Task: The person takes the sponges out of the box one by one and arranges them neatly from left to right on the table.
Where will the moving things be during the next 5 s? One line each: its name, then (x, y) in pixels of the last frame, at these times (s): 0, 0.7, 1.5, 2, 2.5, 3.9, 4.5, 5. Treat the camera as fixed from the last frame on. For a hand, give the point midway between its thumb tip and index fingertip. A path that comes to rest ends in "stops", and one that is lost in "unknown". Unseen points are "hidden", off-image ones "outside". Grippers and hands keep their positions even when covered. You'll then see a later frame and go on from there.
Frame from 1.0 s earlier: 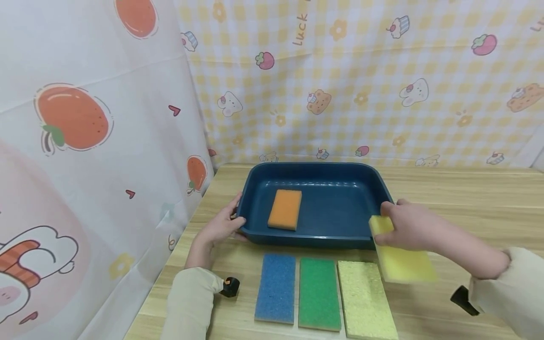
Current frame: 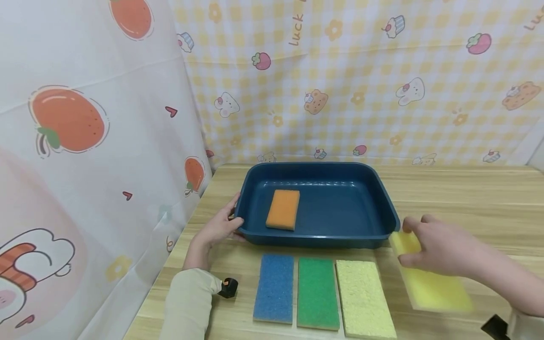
smooth bright yellow sponge: (429, 274) (419, 296) (412, 300) (410, 299) (407, 304) stops
right hand: (401, 248) (393, 272) (388, 278) (390, 271) (355, 226) (273, 194) (269, 199) (269, 203)

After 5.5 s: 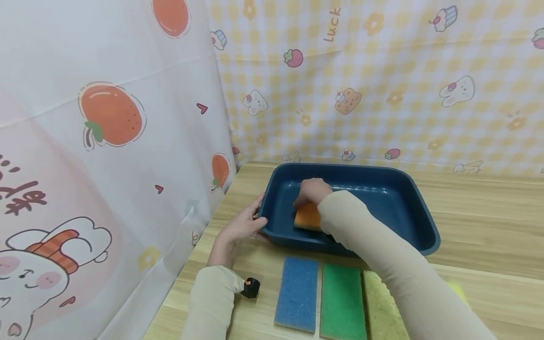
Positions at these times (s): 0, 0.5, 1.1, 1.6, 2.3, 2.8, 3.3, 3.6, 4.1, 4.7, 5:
orange sponge: (310, 212) (321, 208) (340, 209) (358, 215) (378, 229) (400, 241) (430, 254) (449, 262) (494, 285) (516, 309) (519, 317)
right hand: (298, 201) (307, 196) (323, 199) (340, 203) (358, 215) (376, 224) (399, 232) (418, 239) (457, 259) (479, 277) (484, 287)

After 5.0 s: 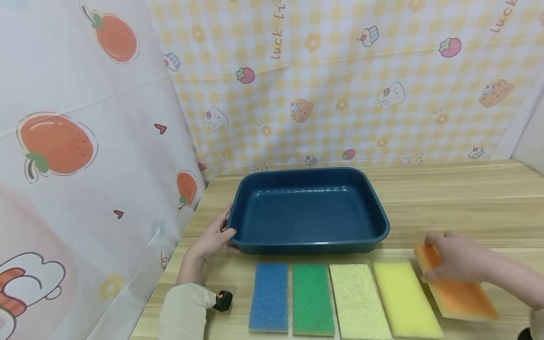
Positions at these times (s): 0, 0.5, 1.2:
orange sponge: (454, 283) (455, 296) hidden
right hand: (425, 262) (425, 273) unknown

